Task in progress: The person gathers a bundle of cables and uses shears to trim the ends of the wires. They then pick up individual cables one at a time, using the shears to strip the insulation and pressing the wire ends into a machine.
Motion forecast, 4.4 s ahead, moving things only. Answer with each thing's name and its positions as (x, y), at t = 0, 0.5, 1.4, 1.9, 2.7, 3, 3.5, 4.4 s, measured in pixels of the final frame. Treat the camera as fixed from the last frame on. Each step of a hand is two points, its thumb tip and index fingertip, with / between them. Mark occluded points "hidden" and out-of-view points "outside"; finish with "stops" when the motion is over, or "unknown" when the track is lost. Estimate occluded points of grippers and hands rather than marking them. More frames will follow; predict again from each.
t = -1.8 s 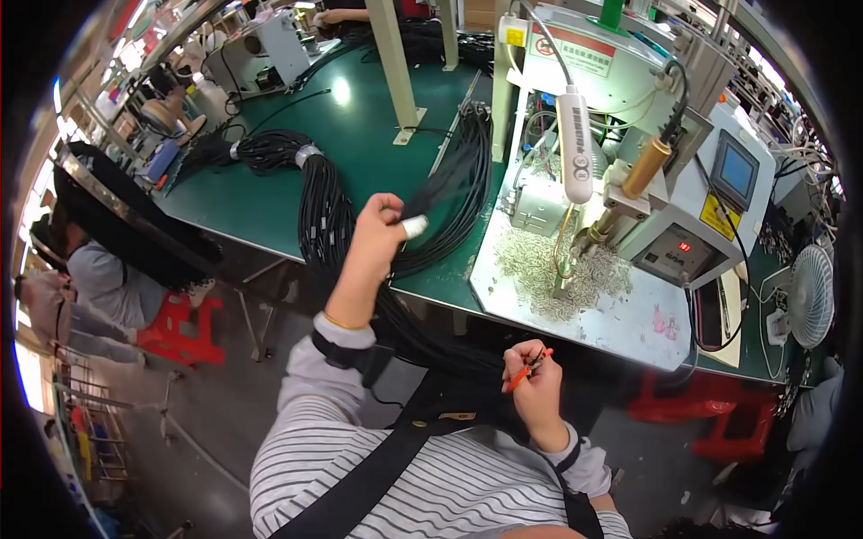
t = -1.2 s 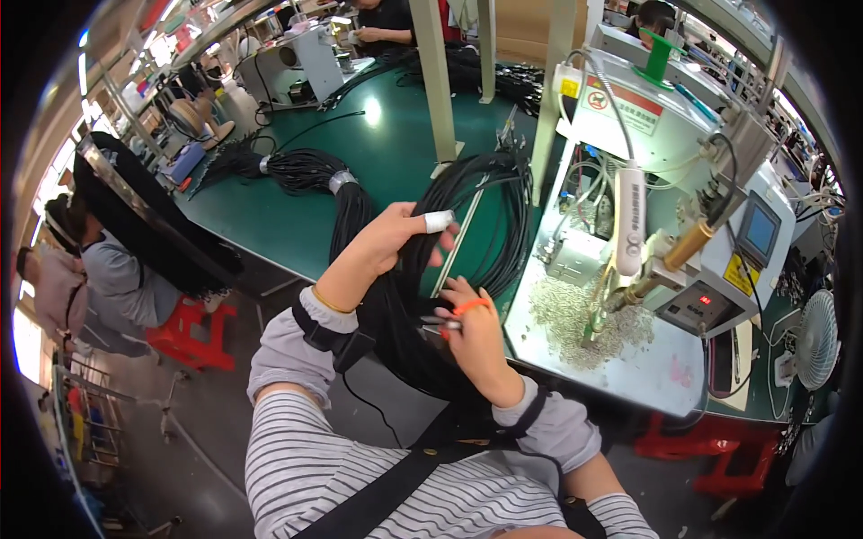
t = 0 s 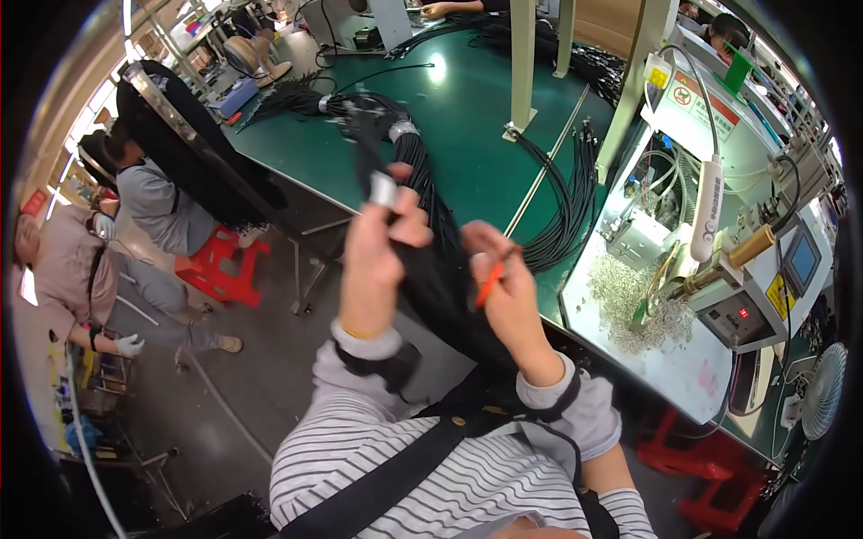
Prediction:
orange-handled shears: (494, 278) (548, 328) (584, 381) (592, 391) (585, 383) (581, 383) (566, 381) (563, 389)
bundle of black cables with metal connectors: (398, 229) (488, 239) (585, 313) (519, 315) (515, 316) (401, 366) (555, 338) (543, 335)
left hand: (389, 187)/(407, 174) (506, 215)/(508, 204) (603, 355)/(617, 312) (521, 269)/(541, 264) (537, 293)/(550, 272) (333, 280)/(402, 289) (591, 350)/(604, 340) (591, 356)/(597, 346)
right hand: (492, 254)/(494, 245) (520, 312)/(528, 273) (568, 352)/(577, 332) (584, 364)/(572, 352) (571, 360)/(561, 358) (569, 365)/(562, 367) (550, 371)/(555, 363) (553, 384)/(554, 374)

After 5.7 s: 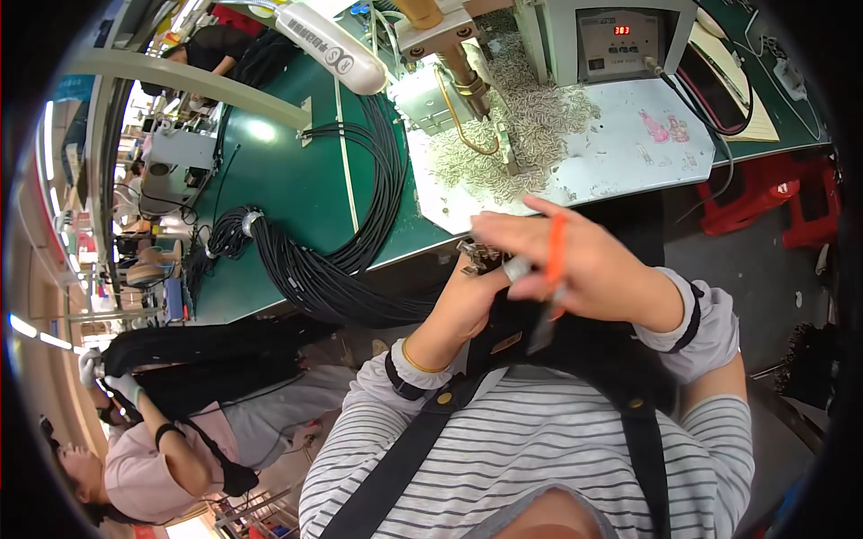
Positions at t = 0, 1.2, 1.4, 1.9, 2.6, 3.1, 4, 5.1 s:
orange-handled shears: (554, 280) (556, 218) (548, 216) (554, 262) (556, 251) (560, 276) (542, 261) (532, 133)
bundle of black cables with metal connectors: (483, 259) (492, 270) (471, 249) (461, 235) (459, 252) (449, 243) (445, 238) (456, 178)
left hand: (520, 260)/(522, 234) (509, 245)/(518, 237) (507, 246)/(503, 229) (499, 245)/(498, 235) (503, 251)/(494, 240) (498, 249)/(490, 235) (497, 245)/(491, 232) (481, 147)/(479, 146)
right hand: (527, 276)/(503, 222) (528, 215)/(539, 247) (517, 225)/(524, 249) (524, 238)/(515, 221) (524, 241)/(523, 231) (534, 245)/(529, 232) (526, 271)/(548, 264) (511, 137)/(512, 146)

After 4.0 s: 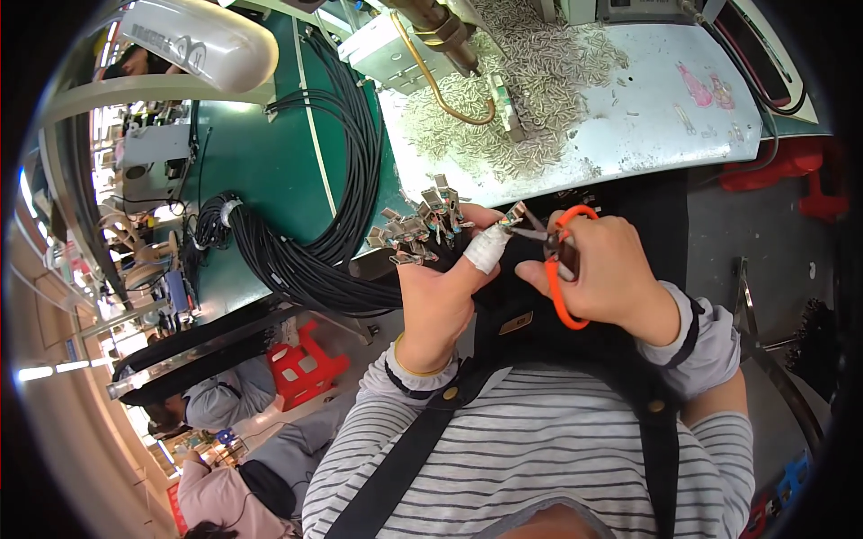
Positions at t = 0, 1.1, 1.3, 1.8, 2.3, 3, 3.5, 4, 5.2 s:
orange-handled shears: (556, 249) (540, 85) (536, 87) (537, 86) (569, 159) (576, 168) (571, 182) (564, 249) (577, 225)
bundle of black cables with metal connectors: (431, 232) (442, 150) (441, 152) (436, 143) (468, 214) (477, 232) (451, 243) (441, 213) (459, 250)
left hand: (498, 239)/(490, 220) (472, 107)/(469, 105) (470, 112)/(466, 104) (472, 114)/(471, 104) (508, 213)/(516, 195) (530, 221)/(517, 198) (504, 221)/(499, 204) (484, 223)/(483, 197) (517, 235)/(498, 206)
right hand: (536, 261)/(562, 253) (511, 92)/(514, 102) (513, 99)/(513, 103) (510, 95)/(514, 99) (521, 163)/(525, 173) (532, 176)/(559, 202) (527, 181)/(547, 213) (527, 214)/(515, 192) (538, 213)/(541, 206)

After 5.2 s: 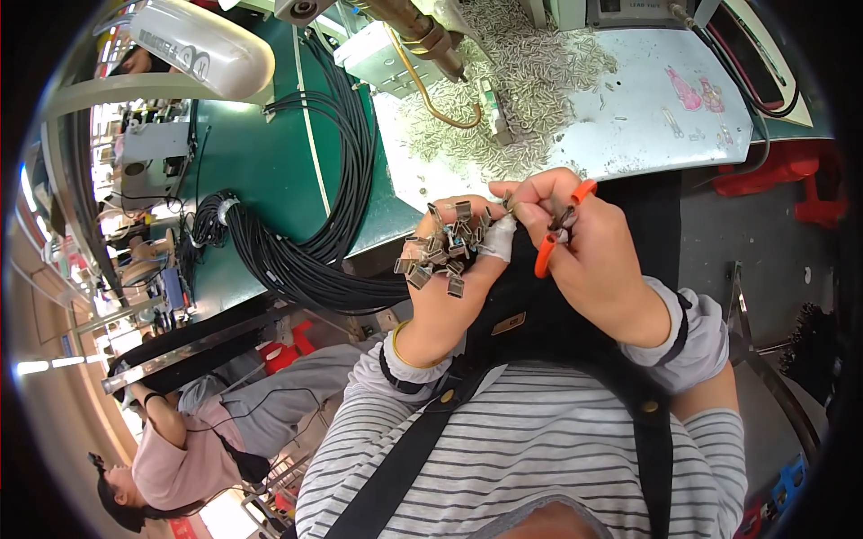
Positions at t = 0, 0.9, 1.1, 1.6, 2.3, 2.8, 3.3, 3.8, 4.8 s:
orange-handled shears: (562, 226) (538, 246) (571, 170) (525, 100) (548, 115) (569, 175) (576, 153) (532, 242) (748, 232)
bundle of black cables with metal connectors: (448, 249) (427, 203) (423, 152) (432, 151) (424, 161) (413, 218) (415, 149) (402, 228) (401, 230)
left hand: (504, 236)/(486, 208) (486, 200)/(479, 185) (468, 143)/(467, 135) (459, 117)/(457, 109) (467, 147)/(465, 134) (477, 200)/(466, 186) (460, 144)/(457, 135) (464, 222)/(463, 203) (454, 231)/(454, 214)
right hand: (525, 214)/(528, 207) (512, 251)/(536, 259) (522, 174)/(532, 192) (498, 109)/(508, 112) (511, 121)/(521, 132) (517, 171)/(518, 191) (531, 154)/(544, 178) (503, 260)/(540, 245) (730, 200)/(691, 237)

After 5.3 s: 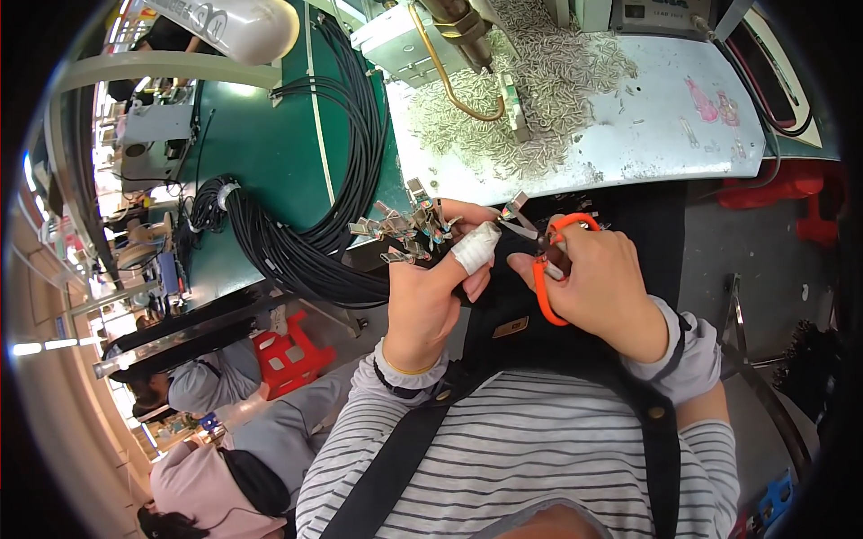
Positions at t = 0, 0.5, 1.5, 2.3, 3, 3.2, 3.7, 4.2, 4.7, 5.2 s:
orange-handled shears: (549, 253) (695, 229) (603, 243) (550, 256) (543, 254) (541, 252) (696, 219) (594, 121) (593, 172) (545, 93)
bundle of black cables with metal connectors: (415, 234) (405, 219) (415, 219) (428, 211) (429, 216) (427, 216) (410, 177) (436, 132) (425, 137) (438, 135)
left hand: (486, 239)/(484, 214) (475, 212)/(467, 195) (478, 206)/(468, 193) (490, 203)/(483, 194) (497, 220)/(490, 203) (497, 216)/(489, 202) (473, 169)/(476, 162) (481, 115)/(483, 113) (476, 130)/(471, 123) (472, 104)/(475, 104)
right hand: (523, 263)/(563, 260) (678, 215)/(654, 259) (542, 243)/(555, 257) (519, 258)/(555, 267) (511, 264)/(558, 265) (510, 258)/(555, 264) (670, 208)/(638, 226) (557, 113)/(563, 145) (541, 160)/(553, 194) (514, 90)/(521, 105)

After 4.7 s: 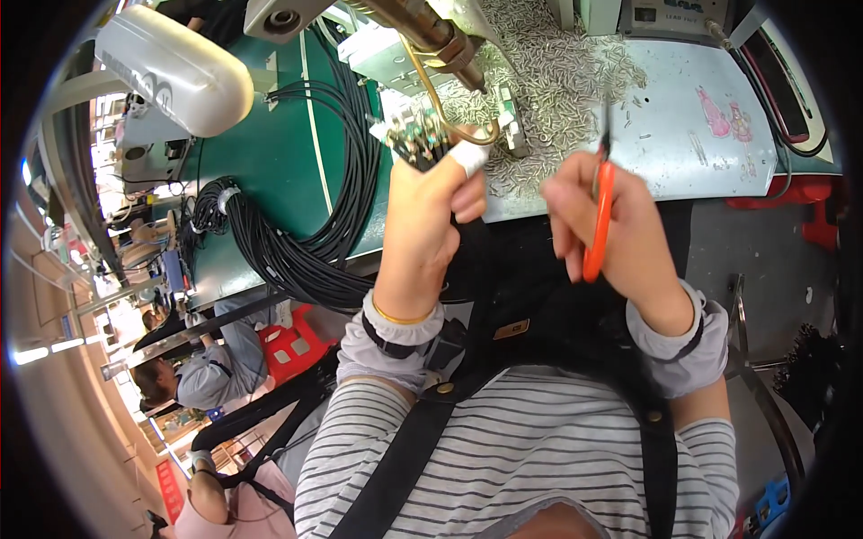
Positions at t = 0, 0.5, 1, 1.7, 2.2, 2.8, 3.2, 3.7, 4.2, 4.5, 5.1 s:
orange-handled shears: (601, 195) (553, 103) (547, 107) (622, 159) (583, 202) (576, 260) (576, 285) (586, 268) (604, 243) (562, 265) (564, 113)
bundle of black cables with metal connectors: (425, 151) (439, 148) (441, 164) (418, 187) (456, 263) (445, 223) (452, 225) (478, 266) (456, 247) (435, 237) (440, 150)
left hand: (478, 144)/(474, 135) (474, 116)/(477, 113) (476, 123)/(471, 114) (486, 180)/(494, 168) (516, 245)/(510, 220) (502, 229)/(500, 212) (507, 237)/(510, 224) (529, 253)/(516, 233) (522, 248)/(508, 220) (508, 242)/(502, 224) (483, 126)/(473, 117)
right hand: (546, 183)/(558, 215) (520, 101)/(528, 115) (521, 120)/(523, 118) (556, 151)/(566, 165) (544, 203)/(562, 217) (540, 213)/(533, 203) (553, 236)/(537, 220) (543, 252)/(545, 240) (555, 227)/(554, 233) (541, 266)/(567, 270) (533, 116)/(540, 135)

